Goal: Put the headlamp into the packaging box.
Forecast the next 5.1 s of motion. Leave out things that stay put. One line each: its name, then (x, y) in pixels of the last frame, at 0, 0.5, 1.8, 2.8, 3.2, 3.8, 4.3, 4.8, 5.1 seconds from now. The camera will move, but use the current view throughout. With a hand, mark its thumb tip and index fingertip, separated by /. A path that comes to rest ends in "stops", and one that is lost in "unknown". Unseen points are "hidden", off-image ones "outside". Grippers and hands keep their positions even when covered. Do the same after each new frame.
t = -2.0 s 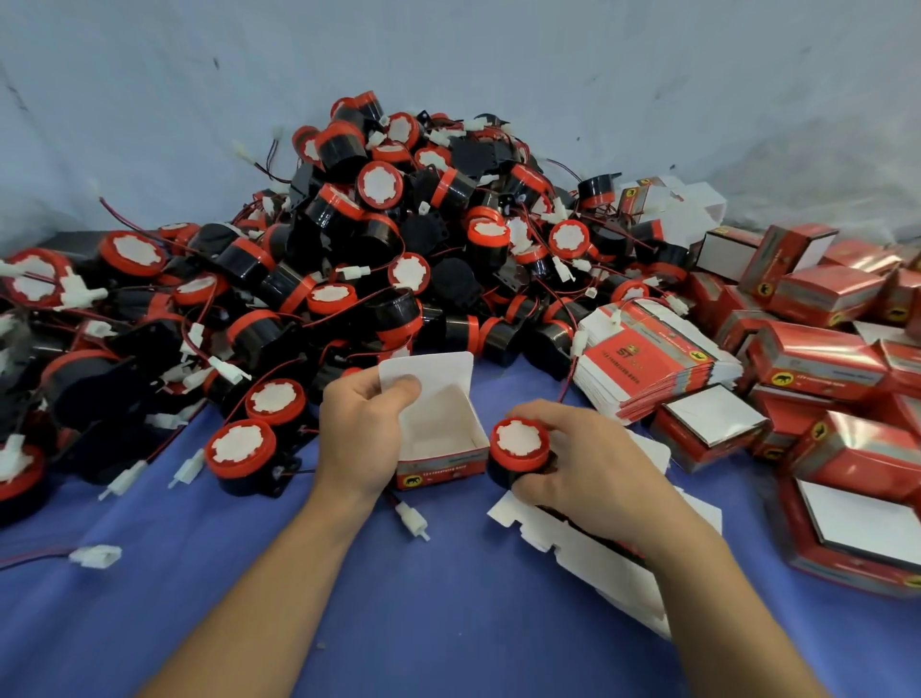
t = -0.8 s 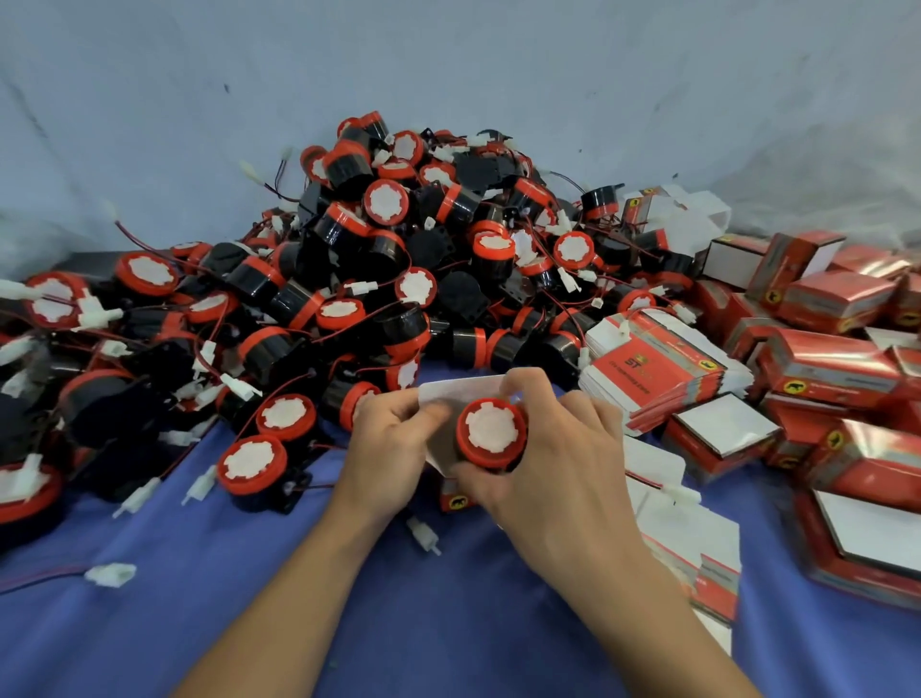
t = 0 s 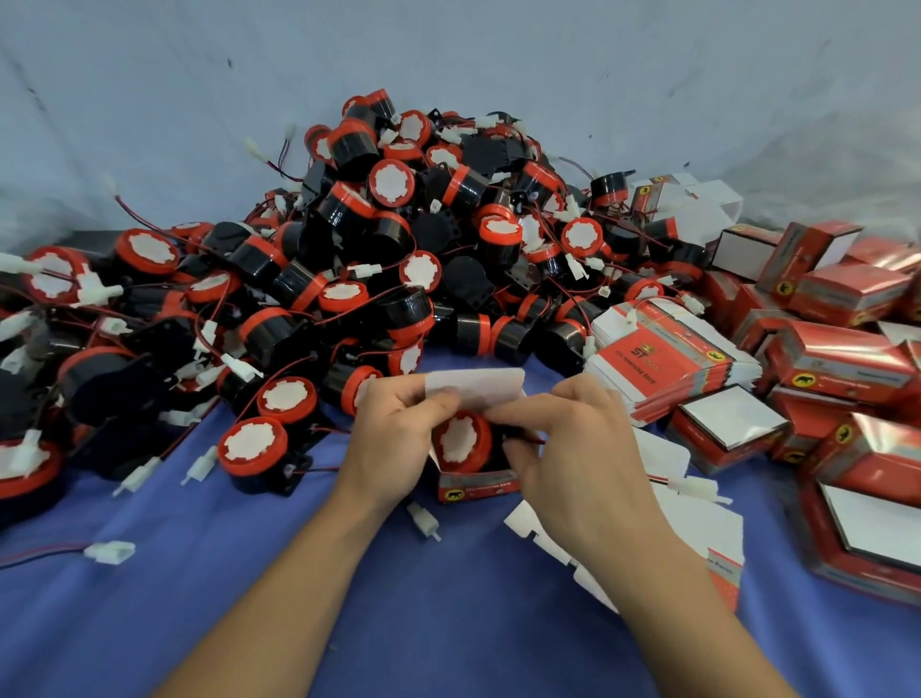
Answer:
red and black round headlamp: (463, 443) (460, 445) (484, 447) (473, 445) hidden hidden hidden hidden hidden
red packaging box: (475, 453) (471, 449) (486, 462) (478, 455) (482, 405) (498, 402) (494, 404) (483, 388) (497, 402)
left hand: (454, 387)/(488, 380) (457, 401)/(485, 384) (479, 460)/(526, 406) (452, 440)/(496, 376) (534, 442)/(555, 458) (475, 432)/(502, 425) (498, 420)/(516, 425) (521, 441)/(528, 451) (524, 450)/(520, 442)
right hand: (514, 449)/(475, 418) (478, 437)/(472, 435) (521, 438)/(505, 438) (521, 456)/(498, 438) (526, 453)/(537, 471) (520, 454)/(491, 444) (532, 429)/(503, 412) (512, 410)/(517, 408) (533, 421)/(505, 419)

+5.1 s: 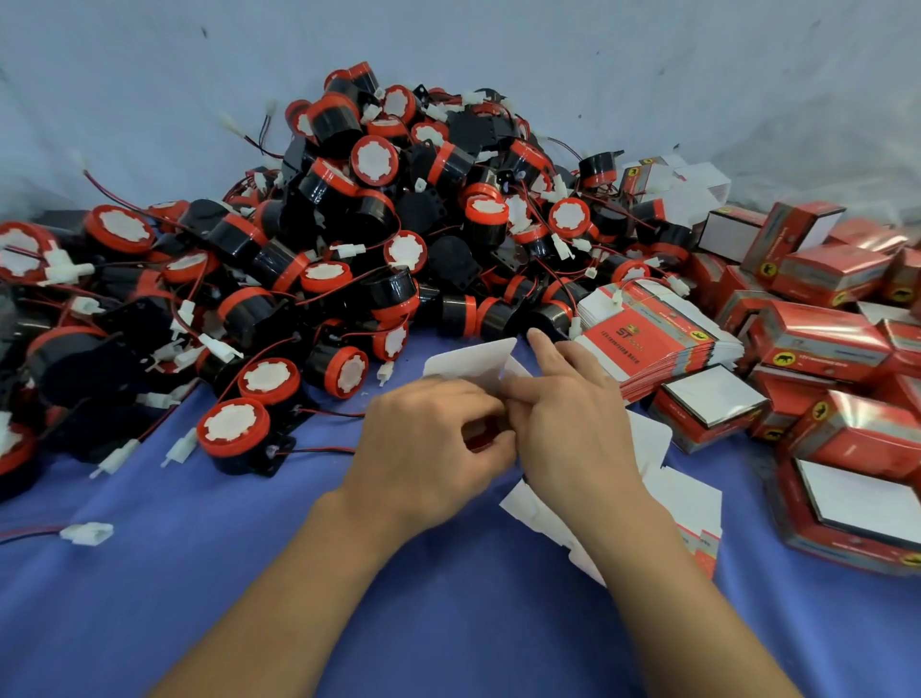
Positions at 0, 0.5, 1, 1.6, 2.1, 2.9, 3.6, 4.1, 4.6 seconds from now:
red packaging box: (482, 381) (492, 404) (488, 392) (479, 425) (487, 422) (484, 438) stops
left hand: (507, 428)/(504, 421) (520, 449)/(511, 426) (512, 443)/(507, 425) (397, 333)/(408, 362) (442, 391)/(483, 375) (455, 404)/(480, 391) (471, 448)/(487, 400) (471, 412)/(487, 400) (470, 420)/(492, 388)
right hand: (518, 400)/(490, 399) (568, 366)/(537, 349) (515, 392)/(491, 383) (504, 416)/(495, 395) (516, 390)/(513, 397) (514, 403)/(487, 397) (491, 459)/(483, 403) (500, 447)/(480, 403) (510, 434)/(493, 403)

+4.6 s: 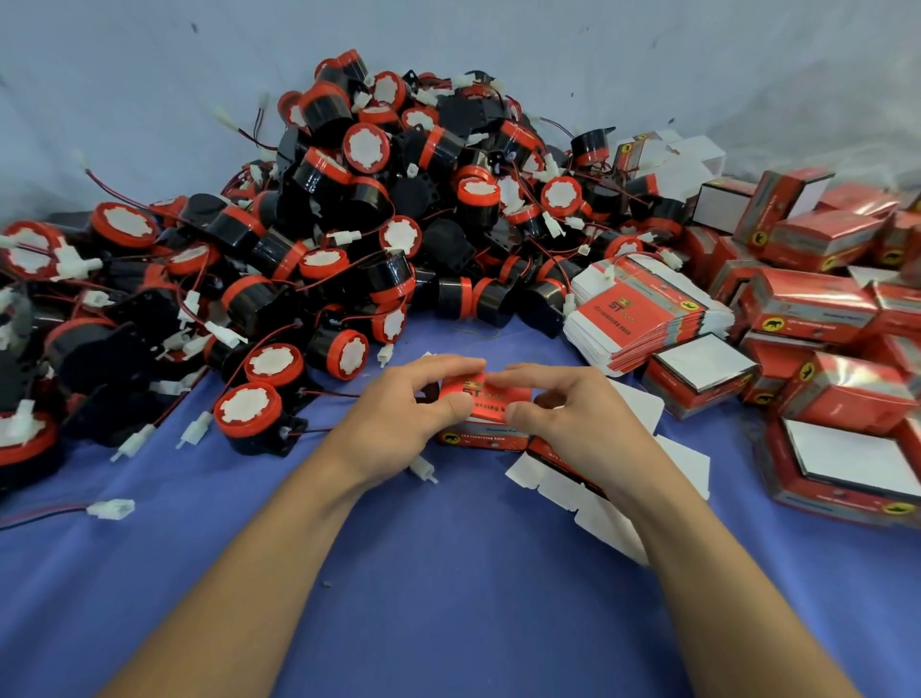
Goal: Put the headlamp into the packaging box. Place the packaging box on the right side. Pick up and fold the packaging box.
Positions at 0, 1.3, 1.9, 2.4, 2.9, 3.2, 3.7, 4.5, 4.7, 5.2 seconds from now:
red packaging box: (484, 410) (559, 359) (696, 234) stops
red packaging box: (602, 478) (602, 478) (602, 478) (612, 462) (508, 388) (534, 404) (509, 359) (487, 343) (503, 348) (502, 360)
small stack of flat red and white cartons: (602, 489) (602, 489) (602, 489) (625, 480) (524, 386) (564, 449) (569, 431) stops
left hand: (467, 394)/(487, 362) (495, 378)/(485, 323) (491, 412)/(500, 377) (491, 413)/(505, 393) (497, 406)/(505, 364) (496, 403)/(512, 368) (501, 384)/(472, 295) (453, 335)/(486, 304) (489, 335)/(490, 311) (481, 345)/(496, 359)
right hand: (506, 405)/(488, 377) (564, 383)/(557, 353) (558, 412)/(568, 383) (545, 449)/(573, 461) (506, 398)/(515, 402) (541, 373)/(532, 381) (520, 319)/(507, 325) (474, 361)/(470, 316) (489, 374)/(466, 340) (503, 362)/(487, 347)

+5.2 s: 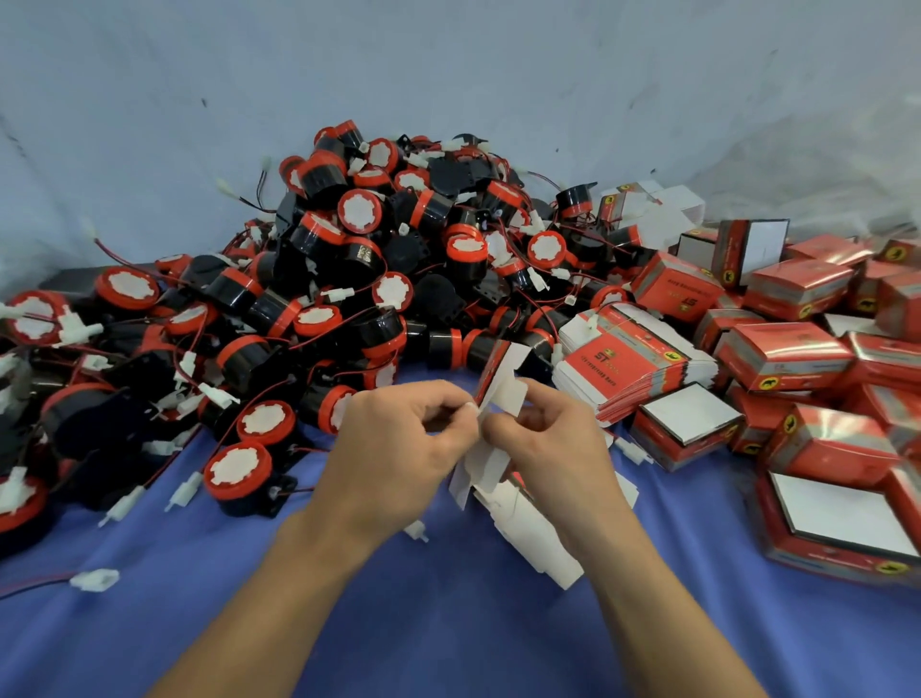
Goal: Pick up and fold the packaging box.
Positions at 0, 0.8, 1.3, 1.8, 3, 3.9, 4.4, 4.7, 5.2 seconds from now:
red packaging box: (486, 420) (498, 451) (465, 447) (432, 416) (470, 429) (453, 449) (441, 436) stops
left hand: (466, 405)/(480, 419) (447, 391)/(488, 397) (483, 415)/(472, 381) (412, 370)/(407, 367) (425, 403)/(436, 418) (428, 397)/(423, 443) (428, 417)/(442, 415) (408, 437)/(455, 420) (436, 448)/(437, 411)
right hand: (489, 420)/(473, 405) (530, 443)/(554, 453) (494, 414)/(492, 445) (469, 403)/(454, 396) (499, 400)/(494, 399) (489, 439)/(472, 443) (478, 406)/(449, 406) (458, 426)/(455, 425) (451, 464)/(448, 413)

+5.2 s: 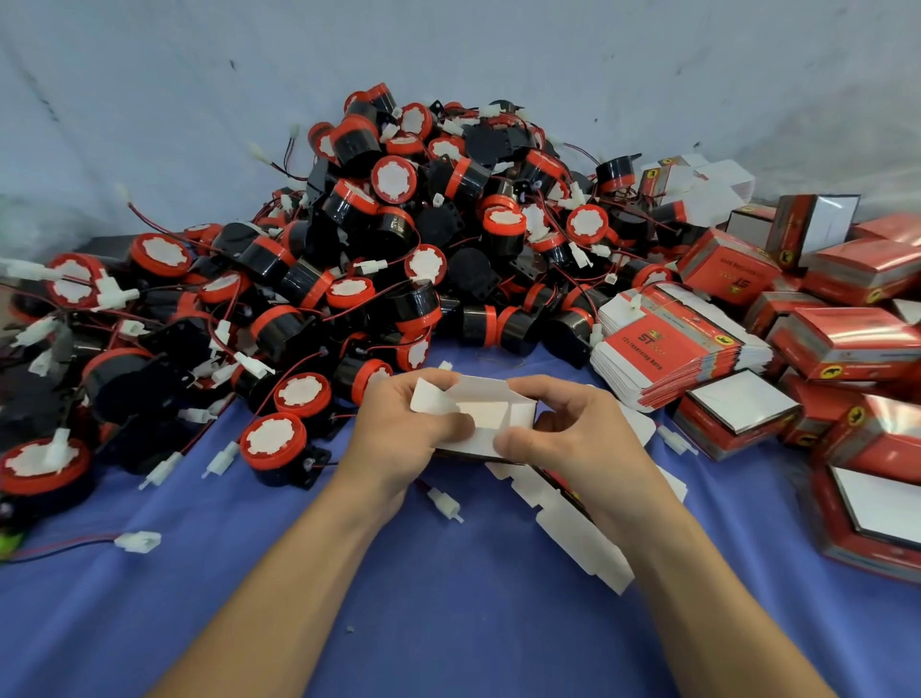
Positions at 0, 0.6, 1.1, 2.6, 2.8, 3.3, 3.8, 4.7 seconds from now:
red packaging box: (478, 419) (487, 415) (492, 413) (486, 434) (487, 436) (489, 438) (478, 437) (479, 448)
left hand: (472, 426)/(474, 388) (459, 402)/(484, 393) (465, 376)/(497, 350) (481, 418)/(498, 396) (481, 414)/(496, 394) (481, 424)/(507, 394) (461, 395)/(486, 386) (458, 387)/(491, 394)
right hand: (493, 443)/(489, 391) (498, 432)/(495, 380) (523, 406)/(503, 395) (508, 424)/(492, 389) (500, 422)/(494, 391) (494, 420)/(496, 396) (511, 430)/(487, 403) (515, 437)/(467, 404)

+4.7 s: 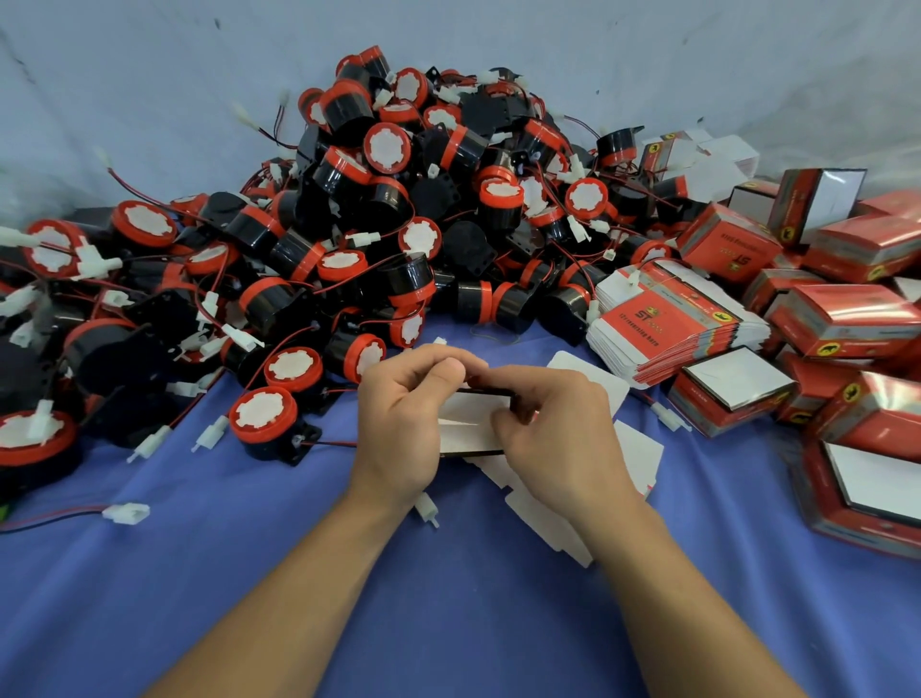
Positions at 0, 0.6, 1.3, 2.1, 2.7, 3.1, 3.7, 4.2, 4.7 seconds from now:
red packaging box: (472, 422) (469, 425) (484, 374) (475, 371) (472, 369) (470, 368) (480, 368) (476, 372) (489, 357)
left hand: (451, 360)/(485, 367) (442, 356)/(477, 366) (495, 407)/(503, 360) (476, 413)/(469, 397) (471, 418)/(482, 388) (489, 396)/(490, 390) (479, 421)/(470, 409) (497, 403)/(490, 405) (478, 373)/(467, 311)
right hand: (509, 412)/(460, 377) (500, 412)/(462, 382) (518, 424)/(507, 377) (508, 420)/(498, 406) (505, 423)/(489, 400) (497, 434)/(495, 426) (506, 426)/(491, 401) (520, 410)/(480, 388) (564, 308)/(583, 288)

